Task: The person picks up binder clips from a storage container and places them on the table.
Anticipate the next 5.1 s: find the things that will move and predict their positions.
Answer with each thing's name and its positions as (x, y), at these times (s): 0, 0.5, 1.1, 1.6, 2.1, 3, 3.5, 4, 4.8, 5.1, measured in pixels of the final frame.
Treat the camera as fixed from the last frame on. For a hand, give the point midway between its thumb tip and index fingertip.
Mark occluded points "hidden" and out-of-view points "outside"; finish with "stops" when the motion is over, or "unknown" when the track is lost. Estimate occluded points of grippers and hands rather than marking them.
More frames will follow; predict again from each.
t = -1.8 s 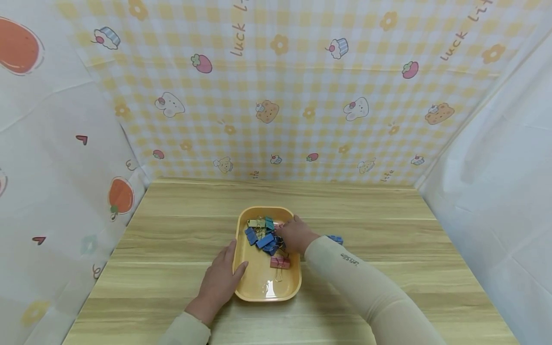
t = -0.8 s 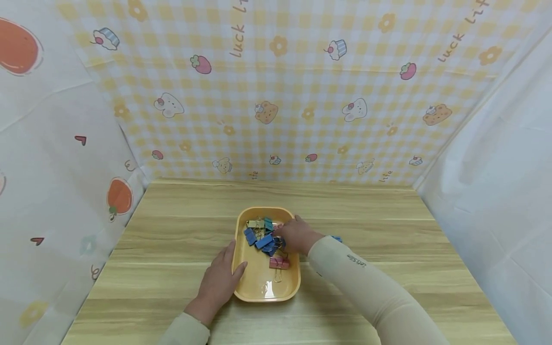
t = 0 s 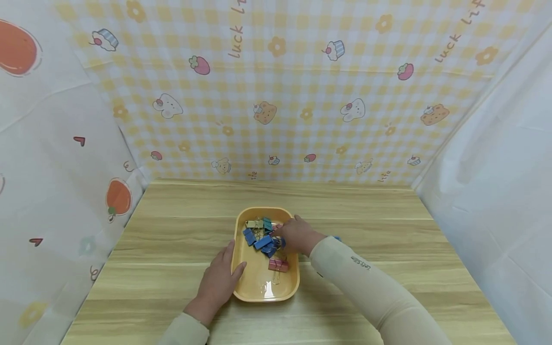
blue binder clip: (279, 241) (281, 240) (282, 235) (285, 231) (298, 227) (328, 227) (346, 230) (351, 234) stops
right hand: (274, 246) (274, 244) (275, 237) (277, 235) (291, 227) (321, 228) (340, 229) (347, 234) stops

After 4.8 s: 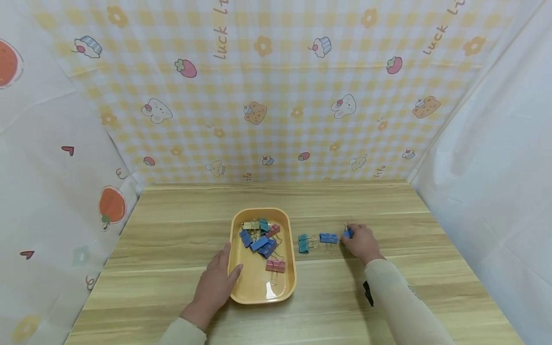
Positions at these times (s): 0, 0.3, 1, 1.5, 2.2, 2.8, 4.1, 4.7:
right hand: (344, 234) (344, 234) (346, 235) (347, 236) (348, 240) (347, 239) (315, 218) (288, 218)

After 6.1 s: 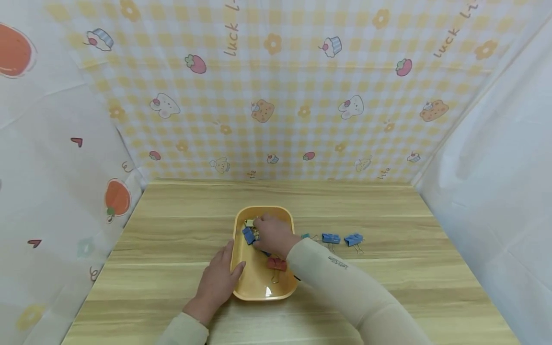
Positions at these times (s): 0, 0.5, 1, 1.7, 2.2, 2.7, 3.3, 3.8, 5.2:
blue binder clip: hidden hidden hidden hidden hidden hidden hidden (261, 228) (307, 211)
right hand: (251, 235) (253, 241) (254, 243) (254, 243) (256, 246) (254, 251) (248, 245) (254, 231) (303, 215)

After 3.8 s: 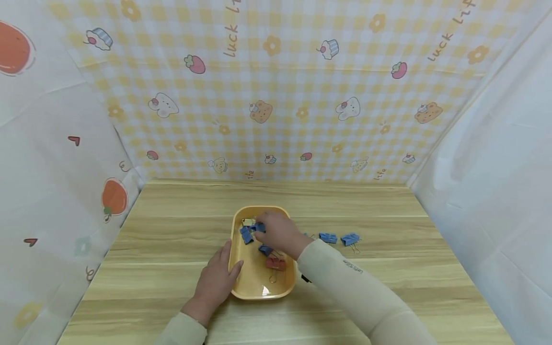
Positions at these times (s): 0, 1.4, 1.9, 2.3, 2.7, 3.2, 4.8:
blue binder clip: (260, 227) (305, 211) (332, 212) (351, 216) (359, 223) (368, 229) (370, 237)
right hand: (252, 230) (301, 215) (328, 215) (347, 219) (356, 225) (365, 230) (369, 239)

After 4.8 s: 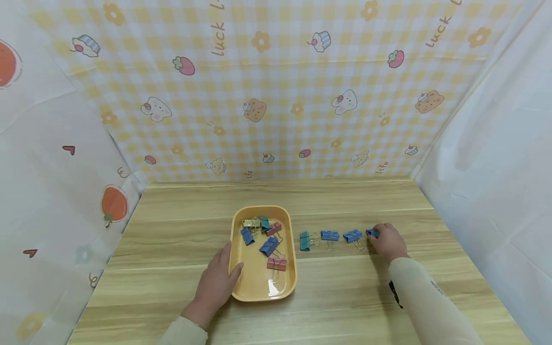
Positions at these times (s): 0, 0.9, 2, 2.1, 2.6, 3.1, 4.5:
right hand: (371, 235) (371, 237) (371, 222) (370, 220) (361, 212) (346, 209) (293, 223)

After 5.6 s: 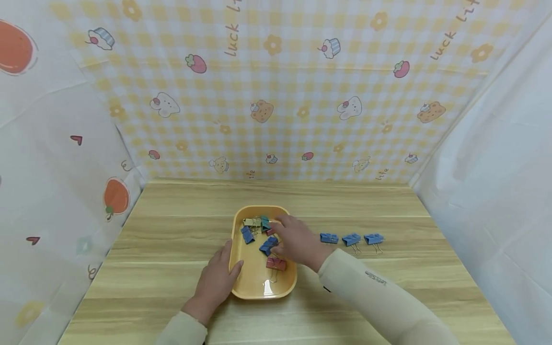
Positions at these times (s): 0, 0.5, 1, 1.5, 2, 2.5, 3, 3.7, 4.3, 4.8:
blue binder clip: (268, 245) (268, 245) (263, 247) (261, 247) (261, 248) hidden hidden hidden (254, 246) (252, 246)
right hand: (267, 238) (258, 244) (259, 247) (259, 247) (259, 249) (261, 251) (260, 250) (258, 249) (253, 249) (249, 249)

